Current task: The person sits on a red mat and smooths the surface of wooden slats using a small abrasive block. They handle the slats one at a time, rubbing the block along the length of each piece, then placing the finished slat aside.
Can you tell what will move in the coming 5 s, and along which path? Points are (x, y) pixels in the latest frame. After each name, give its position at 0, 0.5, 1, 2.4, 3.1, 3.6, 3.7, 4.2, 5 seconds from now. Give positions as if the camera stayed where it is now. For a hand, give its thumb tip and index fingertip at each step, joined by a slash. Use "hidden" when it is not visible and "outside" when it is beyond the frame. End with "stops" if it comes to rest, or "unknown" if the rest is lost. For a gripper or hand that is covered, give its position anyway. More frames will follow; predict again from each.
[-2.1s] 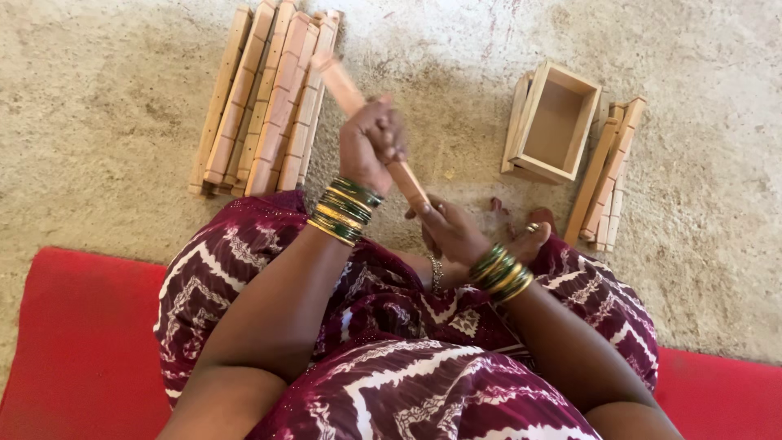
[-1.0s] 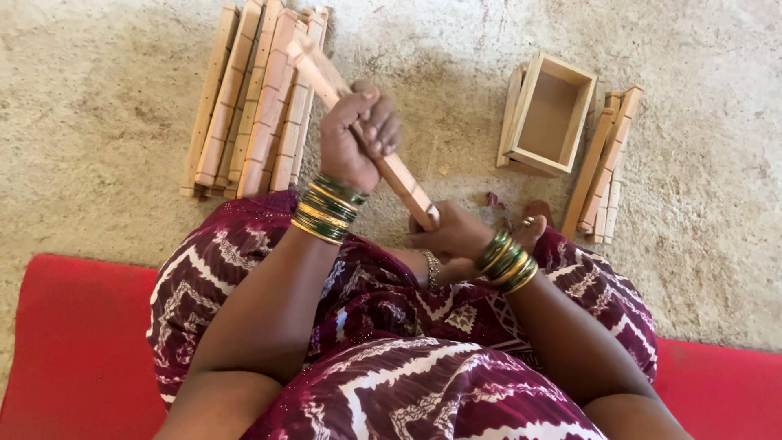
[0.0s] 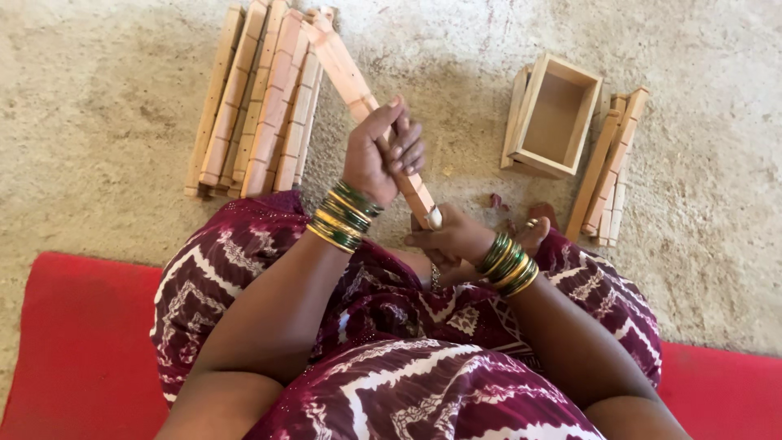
grooved wooden slat: (374, 122) (355, 115) (365, 113) (330, 115) (339, 113) (365, 119) (359, 118) (342, 118) (356, 117)
small abrasive block: (431, 219) (428, 218) (427, 217) (431, 195) (431, 200) (427, 209) (427, 204) (418, 204) (435, 206)
left hand: (397, 108)/(396, 138) (376, 92)/(369, 122) (391, 96)/(392, 123) (352, 96)/(358, 112) (361, 94)/(364, 120) (384, 100)/(391, 129) (377, 98)/(382, 122) (363, 102)/(368, 121) (367, 97)/(383, 131)
right hand: (408, 243)/(418, 247) (412, 242)/(421, 242) (409, 239)/(417, 237) (417, 205)/(426, 192) (430, 191)/(414, 208) (425, 199)/(404, 217) (423, 196)/(408, 211) (416, 205)/(416, 197) (439, 183)/(410, 218)

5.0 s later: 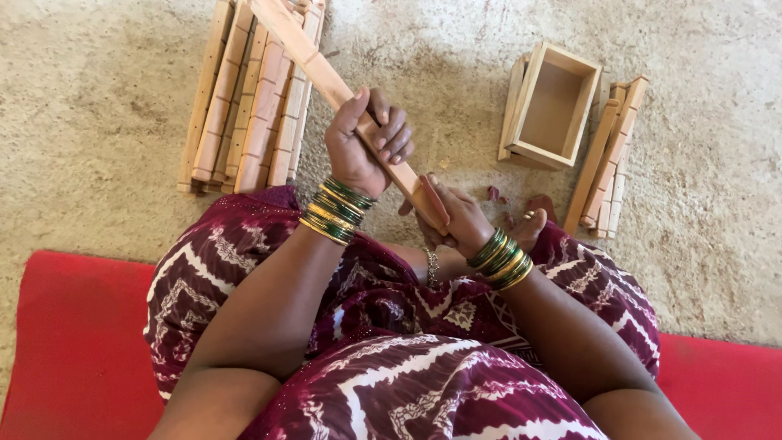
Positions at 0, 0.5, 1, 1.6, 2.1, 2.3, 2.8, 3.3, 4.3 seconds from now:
grooved wooden slat: (349, 110) (351, 109) (343, 105) (354, 106) (356, 106) (341, 119) (339, 115) (332, 109) (350, 105)
left hand: (360, 89)/(378, 124) (376, 93)/(381, 123) (379, 97)/(376, 123) (395, 105)/(390, 128) (395, 105)/(389, 123) (371, 94)/(362, 114) (369, 94)/(362, 116) (371, 90)/(365, 114) (389, 102)/(382, 127)
right hand: (435, 177)/(407, 212) (436, 179)/(420, 205) (437, 178)/(420, 197) (437, 172)/(418, 203) (429, 216)/(431, 182) (432, 183)/(425, 186) (426, 179)/(417, 185) (435, 172)/(427, 187) (433, 173)/(421, 204)

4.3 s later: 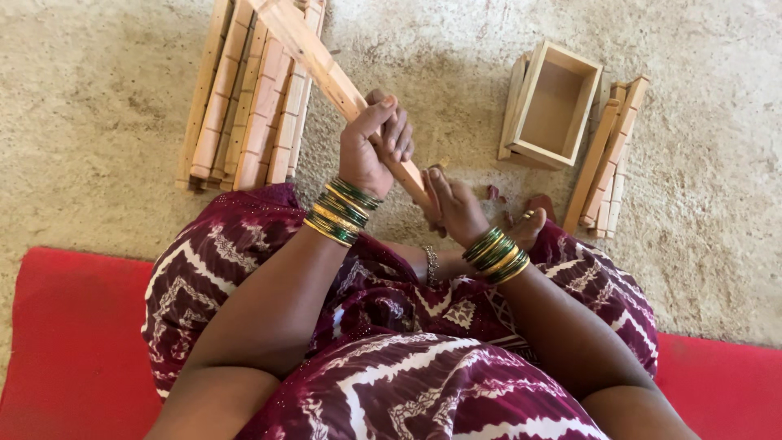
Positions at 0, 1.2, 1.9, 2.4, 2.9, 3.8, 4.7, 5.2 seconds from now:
grooved wooden slat: (351, 103) (339, 122) (371, 121) (459, 125) (498, 160) (408, 123) (412, 122) (418, 123)
small abrasive block: (431, 187) (424, 188) (485, 150) (594, 116) (568, 122) (486, 141) (453, 157) (457, 158)
left hand: (390, 101)/(383, 125) (362, 98)/(360, 112) (346, 85)/(354, 90) (354, 93)/(342, 79) (447, 172)/(438, 141) (418, 121)/(426, 115) (411, 106)/(420, 106) (422, 103)/(432, 110)
right hand: (433, 172)/(420, 203) (425, 180)/(420, 186) (493, 132)/(474, 156) (616, 101)/(584, 113) (597, 111)/(578, 116) (477, 145)/(471, 136) (449, 161)/(453, 156) (455, 162)/(460, 160)

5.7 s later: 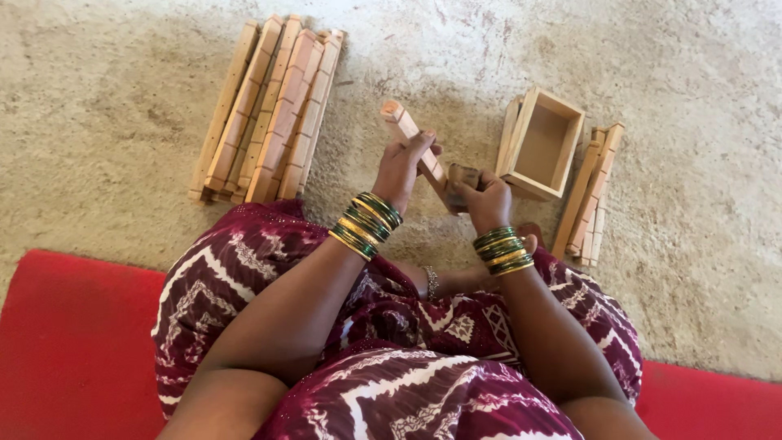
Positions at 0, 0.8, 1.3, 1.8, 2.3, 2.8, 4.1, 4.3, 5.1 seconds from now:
grooved wooden slat: (424, 156) (414, 154) (406, 157) (404, 157) (404, 160) (404, 162) (412, 161) (412, 159) (418, 156)
small abrasive block: (461, 183) (448, 203) (459, 198) (453, 200) (471, 210) (462, 208) (450, 194) (444, 189) (444, 186)
left hand: (426, 134)/(436, 142) (420, 141)/(425, 146) (405, 135)/(408, 135) (404, 135)/(408, 136) (402, 132)/(405, 134) (399, 131)/(406, 132) (409, 131)/(412, 141) (413, 129)/(419, 139) (404, 126)/(418, 131)
right hand: (452, 184)/(458, 182) (440, 202)/(445, 204) (452, 196)/(458, 202) (447, 195)/(451, 201) (466, 212)/(475, 210) (458, 207)/(465, 203) (437, 187)/(439, 197) (437, 184)/(435, 188) (430, 185)/(433, 186)

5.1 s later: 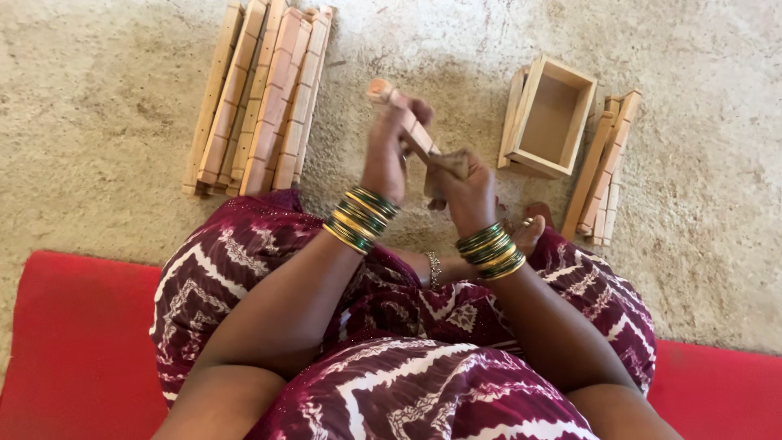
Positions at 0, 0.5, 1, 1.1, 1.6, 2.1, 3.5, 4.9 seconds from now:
grooved wooden slat: (418, 137) (428, 140) (407, 163) (415, 168) (428, 203) (428, 185) (249, 78) (237, 82)
small abrasive block: (447, 167) (456, 158) (491, 191) (495, 196) (448, 175) (510, 169) (546, 168) hidden
left hand: (402, 106)/(417, 110) (400, 103)/(432, 124) (356, 84)/(360, 113) (358, 92)/(360, 122) (330, 118)/(329, 155) (354, 152)/(378, 156) (252, 101)/(236, 88) (280, 127)/(263, 108)
right hand: (433, 167)/(436, 168) (440, 148)/(445, 155) (490, 186)/(490, 186) (501, 202)/(490, 185) (440, 188)/(438, 168) (509, 168)/(503, 160) (555, 137)/(544, 143) (584, 164)/(589, 179)

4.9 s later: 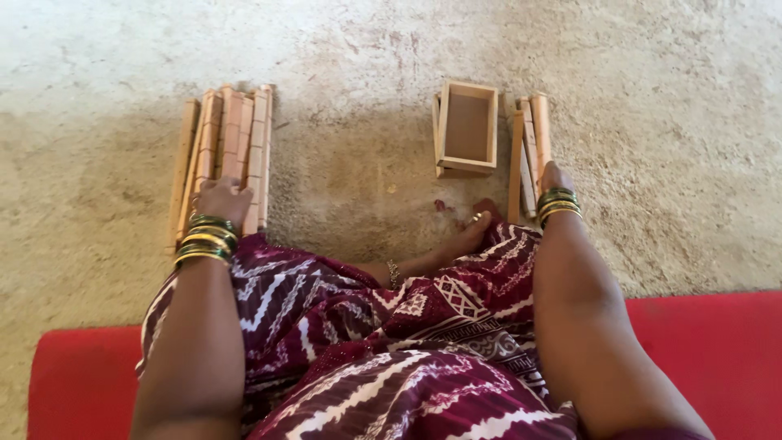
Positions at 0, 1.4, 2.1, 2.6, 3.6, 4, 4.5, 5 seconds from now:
grooved wooden slat: (542, 149) (427, 207) (383, 213) (378, 206) (364, 209) (398, 210) (402, 210) (390, 202)
left hand: (252, 190)/(236, 179) (373, 249)/(378, 252) (341, 229)/(322, 232) (318, 211)/(311, 214) (310, 199)/(310, 196) (332, 220)/(327, 227) (344, 225)/(340, 225) (343, 201)/(334, 209)
right hand: (528, 161)/(540, 174) (413, 224)/(385, 209) (430, 192)/(438, 197) (408, 191)/(420, 193) (417, 213)/(430, 216) (399, 195)/(405, 200) (402, 202)/(411, 203) (417, 184)/(429, 190)

